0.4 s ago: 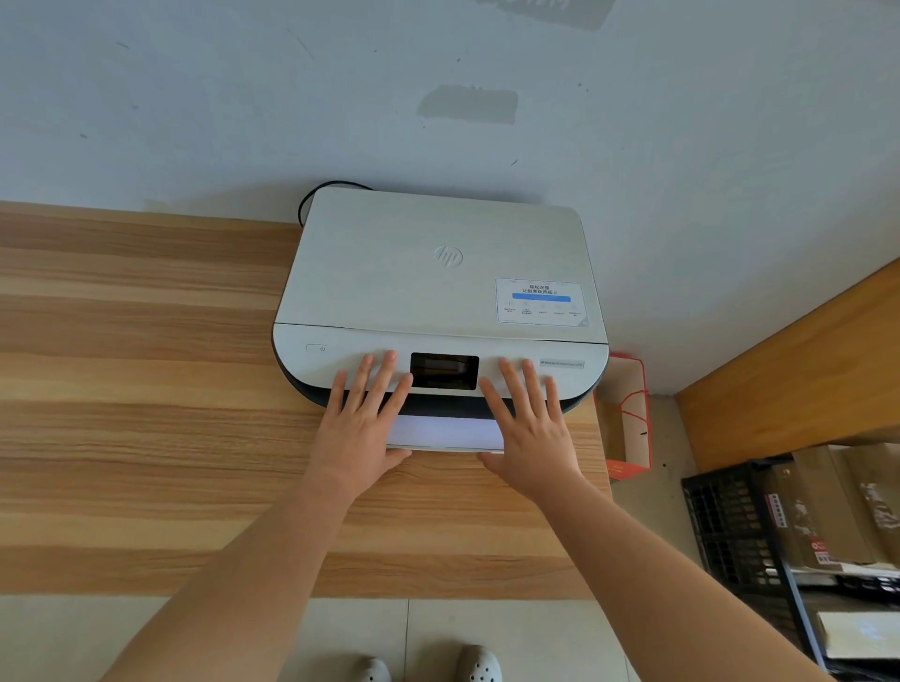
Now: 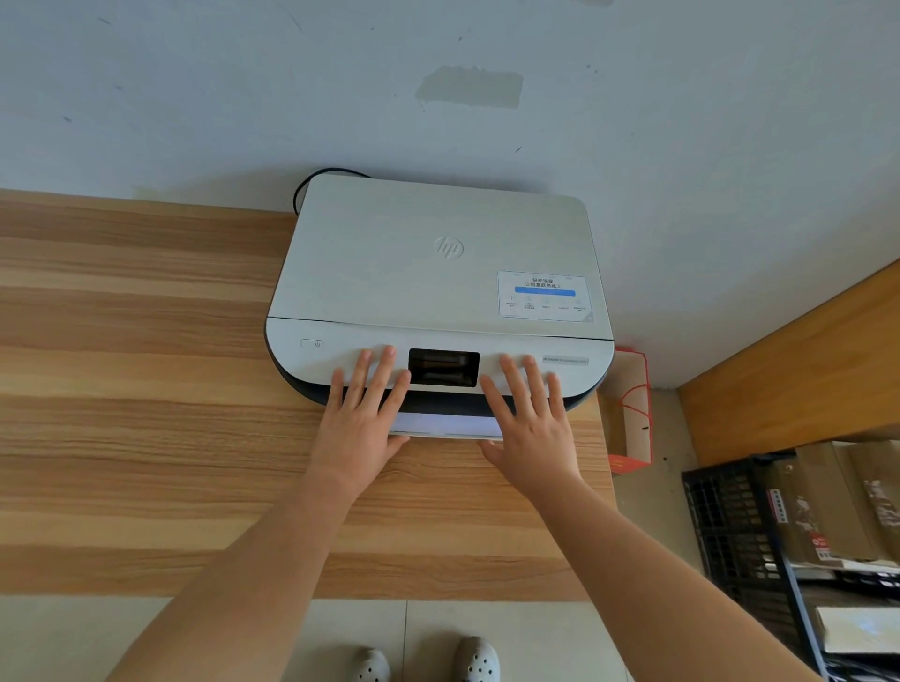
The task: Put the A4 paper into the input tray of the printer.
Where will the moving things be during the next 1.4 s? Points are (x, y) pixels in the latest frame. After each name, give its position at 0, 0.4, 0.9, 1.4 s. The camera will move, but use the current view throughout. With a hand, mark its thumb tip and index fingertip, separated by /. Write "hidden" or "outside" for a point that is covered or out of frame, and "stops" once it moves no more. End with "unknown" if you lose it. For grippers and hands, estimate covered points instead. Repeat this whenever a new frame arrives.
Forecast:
left hand: (398, 441)/(399, 372) (398, 435)/(399, 371) (399, 427)/(401, 370) (399, 418)/(400, 371)
right hand: (484, 445)/(491, 376) (486, 440)/(491, 376) (488, 431)/(490, 375) (492, 423)/(490, 377)

